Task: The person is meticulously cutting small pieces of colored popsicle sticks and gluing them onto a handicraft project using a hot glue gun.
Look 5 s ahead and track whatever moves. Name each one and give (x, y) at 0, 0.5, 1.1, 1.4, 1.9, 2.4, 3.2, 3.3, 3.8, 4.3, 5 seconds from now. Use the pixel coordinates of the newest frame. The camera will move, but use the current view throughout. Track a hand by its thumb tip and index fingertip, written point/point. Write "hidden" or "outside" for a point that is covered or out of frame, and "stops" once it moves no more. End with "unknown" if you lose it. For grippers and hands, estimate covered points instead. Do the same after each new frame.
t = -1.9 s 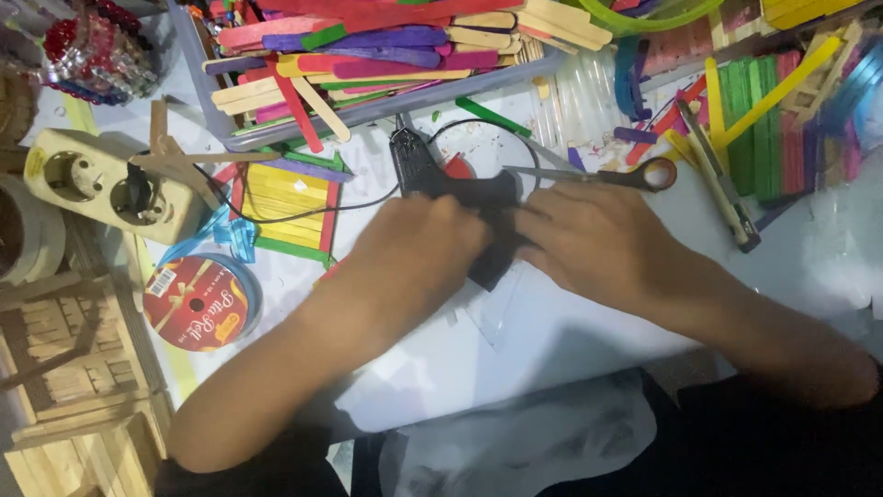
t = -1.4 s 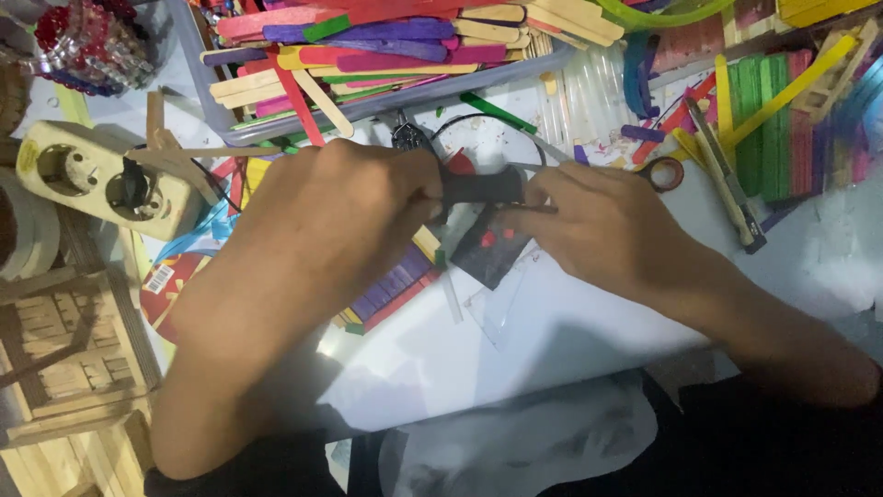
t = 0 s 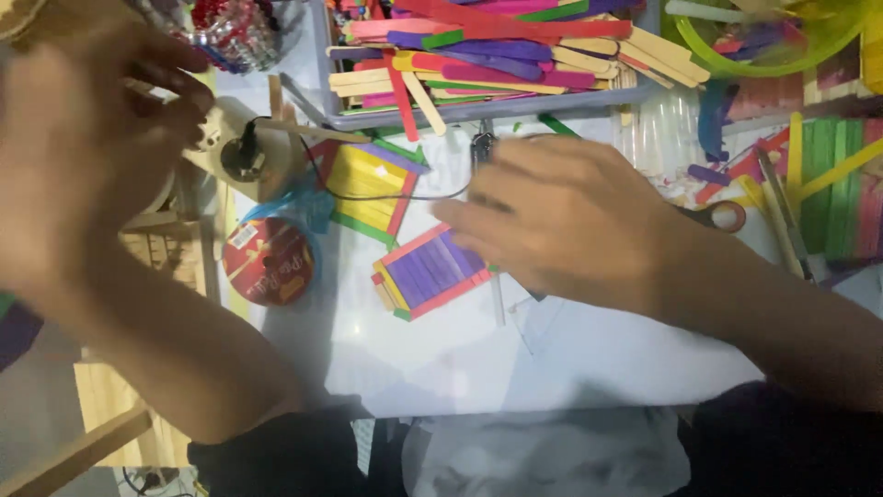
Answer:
black hot glue gun: (483, 152) (483, 152) (483, 152) (483, 152) (483, 152) (492, 168) (501, 187) (501, 190) (682, 94) (736, 75) (759, 89)
purple popsicle-stick panel with red edges: (433, 271) (433, 271) (433, 271) (433, 271) (433, 271) (433, 271) (439, 274) (440, 277) (448, 204) (494, 129) (507, 125)
plain wooden crossed-stick frame: (290, 127) (286, 135) (279, 146) (309, 139) (320, 133) (303, 155) (305, 127) stops
left hand: (187, 103)/(205, 68) (221, 148)/(239, 136) (234, 175)/(220, 159) (234, 162)/(218, 144) (237, 163)/(225, 154) (195, 166)/(212, 125) (438, 242)/(437, 229) (441, 259)/(428, 255) (414, 172)/(428, 82) (440, 102)/(405, 74) (451, 103)/(432, 39)
right hand: (467, 227)/(445, 210) (292, 124)/(258, 124) (287, 137)/(291, 131) (323, 140)/(328, 131) (324, 108)/(328, 113) (319, 101)/(284, 103) (537, 208)/(510, 168) (552, 206)/(527, 186) (609, 183)/(693, 37) (647, 120)/(615, 75) (625, 120)/(633, 96)

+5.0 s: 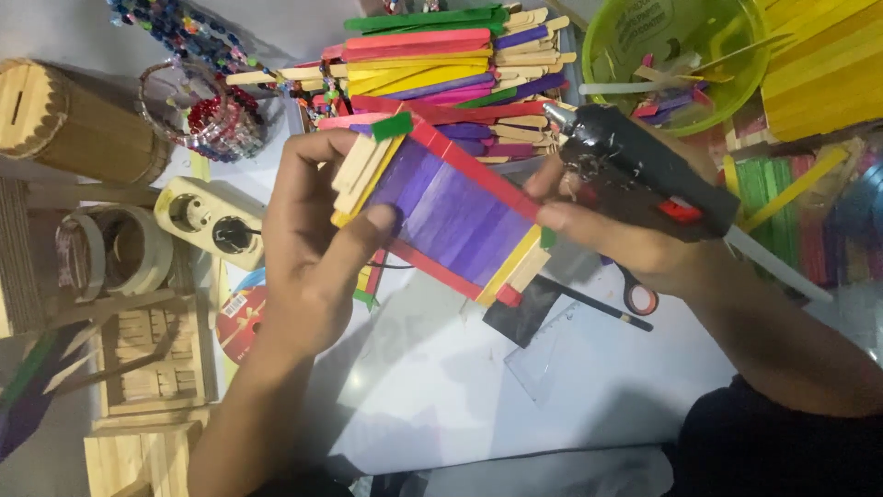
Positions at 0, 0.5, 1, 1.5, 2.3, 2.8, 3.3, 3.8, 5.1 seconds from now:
black hot glue gun: (646, 173) (695, 156) (631, 230) (572, 223) (577, 225) (549, 268) (588, 290) (590, 289) (456, 274)
purple popsicle-stick panel with red edges: (444, 214) (479, 222) (365, 104) (304, 111) (311, 122) (367, 161) (367, 160) (366, 162) (118, 139)
left hand: (385, 210)/(367, 160) (430, 233)/(433, 228) (384, 173)/(390, 129) (330, 161)/(325, 126) (360, 180)/(363, 150) (398, 245)/(365, 188) (394, 252)/(349, 172) (397, 251)/(353, 174) (194, 192)/(166, 164)
right hand: (543, 202)/(546, 183) (586, 185)/(590, 166) (559, 227)/(584, 205) (526, 247)/(536, 232) (564, 258)/(596, 193) (587, 324)/(567, 272) (618, 345)/(656, 302) (602, 338)/(631, 301) (504, 284)/(494, 269)

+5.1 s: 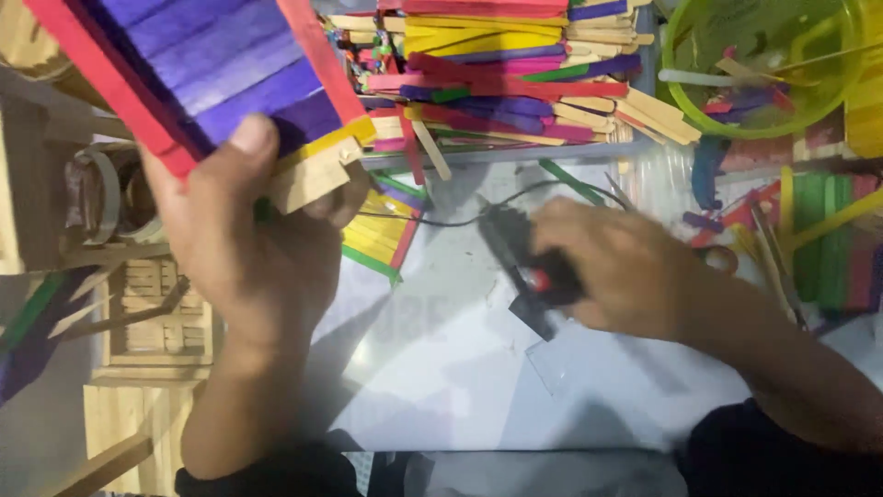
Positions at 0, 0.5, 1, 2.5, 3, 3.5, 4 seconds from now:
black hot glue gun: (527, 260) (503, 276) stops
purple popsicle-stick panel with red edges: (207, 55) (316, 112) (420, 127) (476, 127) stops
small red stick piece: (555, 288) (555, 288) (548, 293) (532, 242) (535, 247) (537, 242) (539, 248)
left hand: (275, 133)/(242, 97) (333, 153)/(273, 78) (420, 168)/(361, 61) (478, 208)/(437, 140) (480, 211)/(440, 149) (479, 207)/(440, 147) (485, 213)/(442, 157)
right hand: (550, 275)/(545, 259) (557, 258)/(575, 245) (576, 279)/(587, 297) (531, 224)/(536, 230) (534, 243)/(538, 243) (538, 236)/(537, 232) (542, 250)/(542, 246)

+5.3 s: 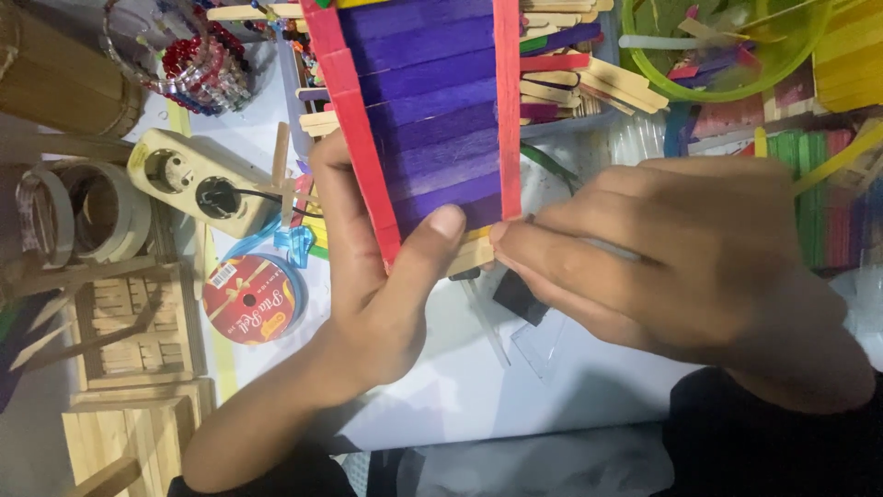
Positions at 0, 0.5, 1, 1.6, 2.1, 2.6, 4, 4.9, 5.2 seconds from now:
purple popsicle-stick panel with red edges: (428, 110) (427, 121) (425, 117) (379, 122) (382, 147) (386, 129) (385, 105) (399, 106) (397, 107)
small red stick piece: (498, 248) (505, 255) (506, 246) (507, 236) (503, 239) (511, 247) (492, 226) (500, 225) (504, 225)
left hand: (441, 213)/(395, 145) (445, 225)/(396, 171) (441, 218)/(387, 150) (442, 225)/(315, 121) (466, 247)/(321, 140) (493, 260)/(286, 131) (449, 209)/(391, 118) (444, 210)/(399, 121) (481, 223)/(388, 110)
right hand: (511, 242)/(499, 240) (520, 226)/(516, 239) (545, 221)/(539, 221) (503, 241)/(547, 162) (504, 247)/(552, 170) (526, 225)/(544, 176) (508, 216)/(503, 213) (507, 219)/(509, 213) (517, 212)/(505, 205)

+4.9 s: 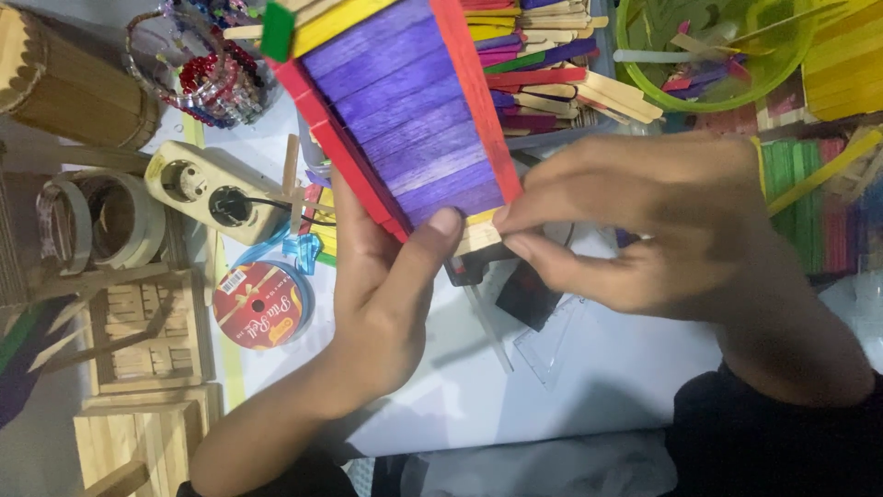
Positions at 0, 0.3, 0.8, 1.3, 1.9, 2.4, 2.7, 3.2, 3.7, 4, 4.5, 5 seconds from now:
black hot glue gun: (476, 264) (476, 264) (476, 264) (476, 264) (476, 264) (476, 264) (476, 264) (476, 264) (476, 264) (476, 264) (476, 264) (463, 251)
purple popsicle-stick panel with red edges: (403, 117) (401, 118) (388, 118) (422, 97) (414, 108) (466, 100) (497, 99) (454, 88) (415, 101) (423, 100) (404, 85) (334, 87)
small red stick piece: (498, 228) (501, 227) (504, 225) (524, 217) hidden hidden hidden (539, 189) (511, 209) (509, 211) (486, 200) (437, 176)
left hand: (445, 214)/(402, 131) (479, 225)/(392, 121) (484, 224)/(406, 129) (271, 134)/(234, 84) (472, 213)/(439, 229) (504, 237)/(489, 207) (490, 222)/(485, 184) (480, 215)/(473, 154) (479, 203)/(456, 151) (497, 214)/(461, 153) (479, 202)/(419, 107) (412, 174)/(369, 114)
right hand: (505, 222)/(506, 216) (514, 216)/(502, 208) (515, 213)/(504, 208) (539, 200)/(536, 191) (525, 165)/(523, 154) (518, 166)/(547, 178) (539, 157)/(561, 143) (625, 88)/(632, 50) (518, 208)/(519, 173) (526, 190)/(526, 168) (586, 206)/(575, 166) (505, 245)/(454, 206)

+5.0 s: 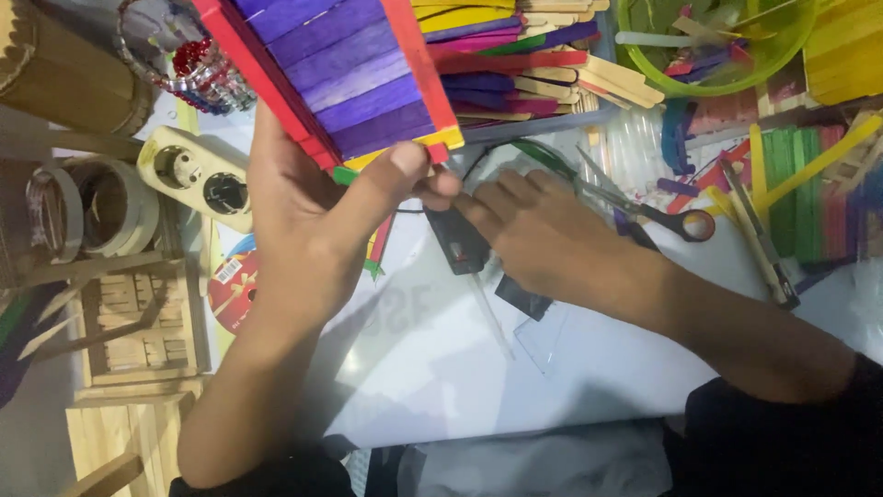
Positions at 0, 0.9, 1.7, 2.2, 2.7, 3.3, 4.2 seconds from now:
black hot glue gun: (462, 237) (663, 170) (657, 211) (660, 210) (634, 200) (467, 228) (464, 217)
purple popsicle-stick panel with red edges: (331, 58) (379, 62) (390, 83) (388, 79) (363, 70) (257, 60) (333, 116)
small red stick piece: (437, 153) (478, 178) (487, 205) (487, 204) (477, 189) (411, 150) (430, 148)
left hand: (411, 150)/(367, 89) (406, 156)/(395, 109) (411, 191)/(383, 205) (412, 187)/(393, 160) (400, 173)/(382, 140) (312, 141)/(291, 117) (347, 147)/(317, 148)
right hand: (504, 234)/(453, 193) (645, 222)/(621, 196) (646, 259)/(622, 182) (651, 257)/(645, 176) (635, 248)/(616, 174) (496, 256)/(484, 232) (578, 250)/(536, 263)

